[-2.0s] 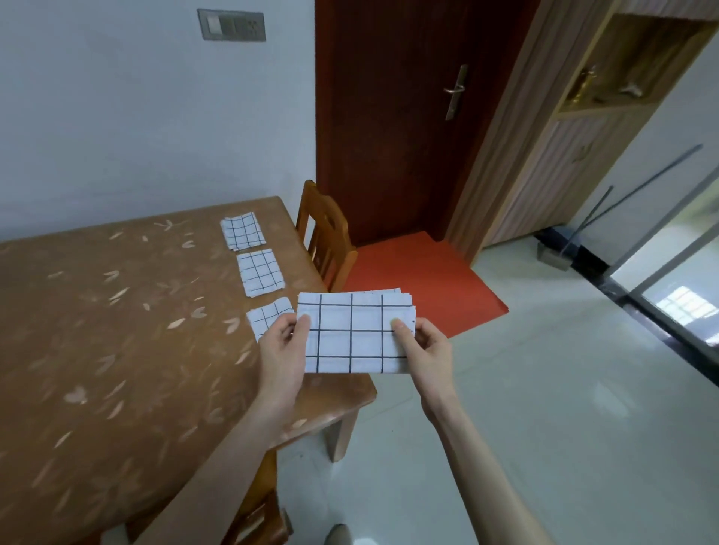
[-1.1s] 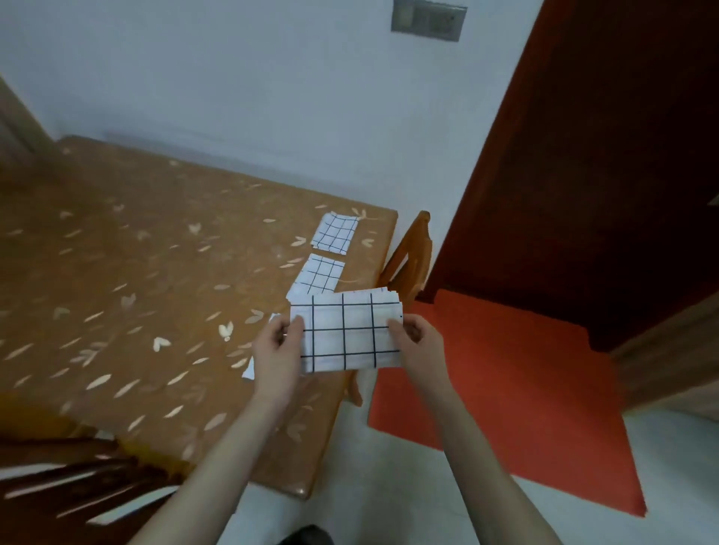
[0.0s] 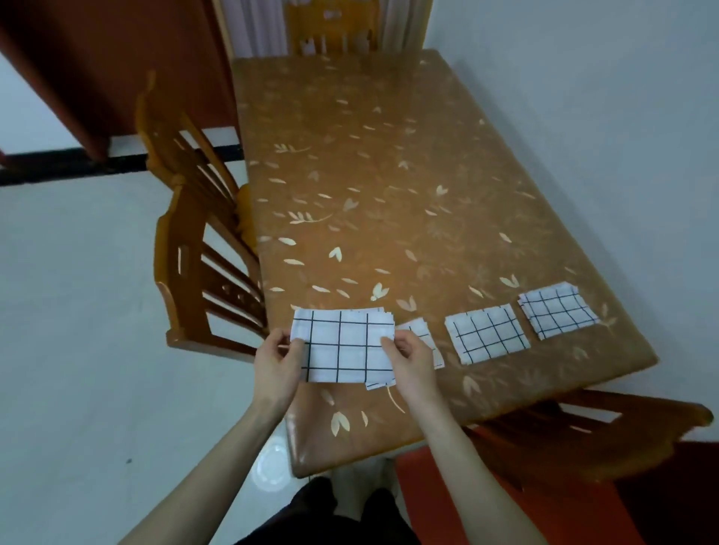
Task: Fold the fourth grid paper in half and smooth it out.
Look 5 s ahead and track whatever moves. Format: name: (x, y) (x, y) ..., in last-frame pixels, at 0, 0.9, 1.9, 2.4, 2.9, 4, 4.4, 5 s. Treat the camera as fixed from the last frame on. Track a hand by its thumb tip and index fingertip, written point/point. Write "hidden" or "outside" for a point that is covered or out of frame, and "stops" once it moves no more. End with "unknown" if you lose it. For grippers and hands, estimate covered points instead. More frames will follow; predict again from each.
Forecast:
folded white grid paper: (343, 345) (311, 376) (297, 377) stops
folded white grid paper: (558, 310) (558, 310) (558, 310) (558, 310) (558, 310) (558, 309) (559, 307) (580, 302)
left hand: (300, 338)/(306, 343) (275, 388)/(272, 379) (382, 350)/(370, 332) (470, 346)/(444, 327) (544, 339)/(516, 319) (561, 319)/(538, 311) (558, 317)/(538, 307) (575, 318)/(560, 303)
right hand: (385, 338)/(384, 345) (349, 363)/(348, 357) (400, 342)/(400, 316) (504, 333)/(492, 304) (585, 335)/(574, 300) (587, 312)/(587, 294) (583, 311)/(584, 294) (602, 310)/(600, 294)

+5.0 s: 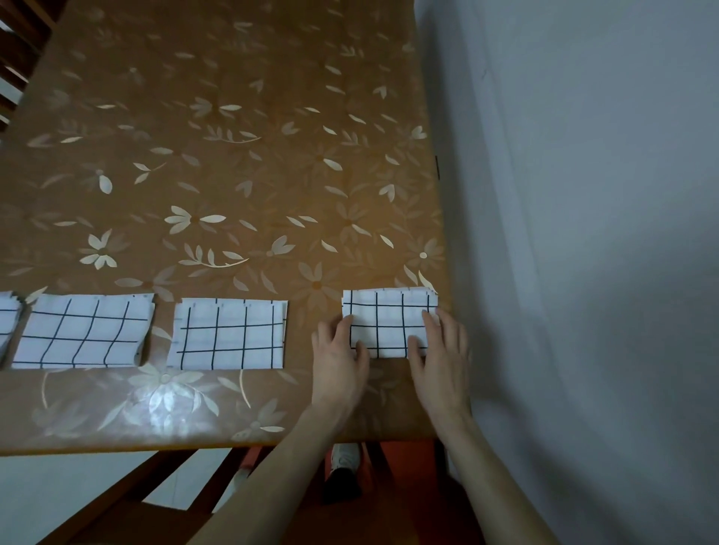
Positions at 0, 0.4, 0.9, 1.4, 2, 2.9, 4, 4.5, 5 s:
folded white grid paper: (7, 319) (7, 319) (7, 319) (7, 319) (7, 319) (7, 319) (7, 319) (7, 319) outside
folded white grid paper: (85, 330) (85, 330) (85, 330) (85, 330) (85, 330) (85, 328) (151, 326) stops
folded white grid paper: (229, 334) (229, 334) (227, 333) (246, 327) (270, 327) stops
left hand: (359, 343)/(352, 318) (358, 355)/(351, 323) (237, 352)/(221, 324) (225, 366)/(213, 331) (239, 370)/(241, 337) (101, 358)/(89, 329) (94, 371)/(96, 338) (71, 374)/(71, 343) outside
right hand: (414, 341)/(425, 317) (396, 343)/(402, 321) (283, 358)/(299, 322) (255, 362)/(272, 326) (284, 360)/(301, 326) (136, 359)/(156, 320) (147, 357)/(166, 324) (137, 360)/(152, 323) outside

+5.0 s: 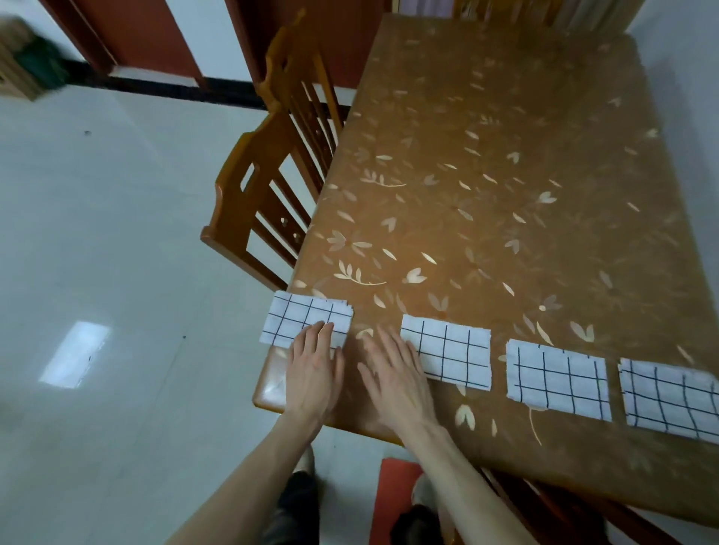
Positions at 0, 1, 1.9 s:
folded white grid paper: (306, 323) (347, 330) (348, 330)
left hand: (337, 348)/(329, 329) (301, 353)/(303, 329) (320, 358)/(319, 328)
right hand: (363, 362)/(367, 335) (332, 357)/(338, 331) (356, 358)/(367, 332)

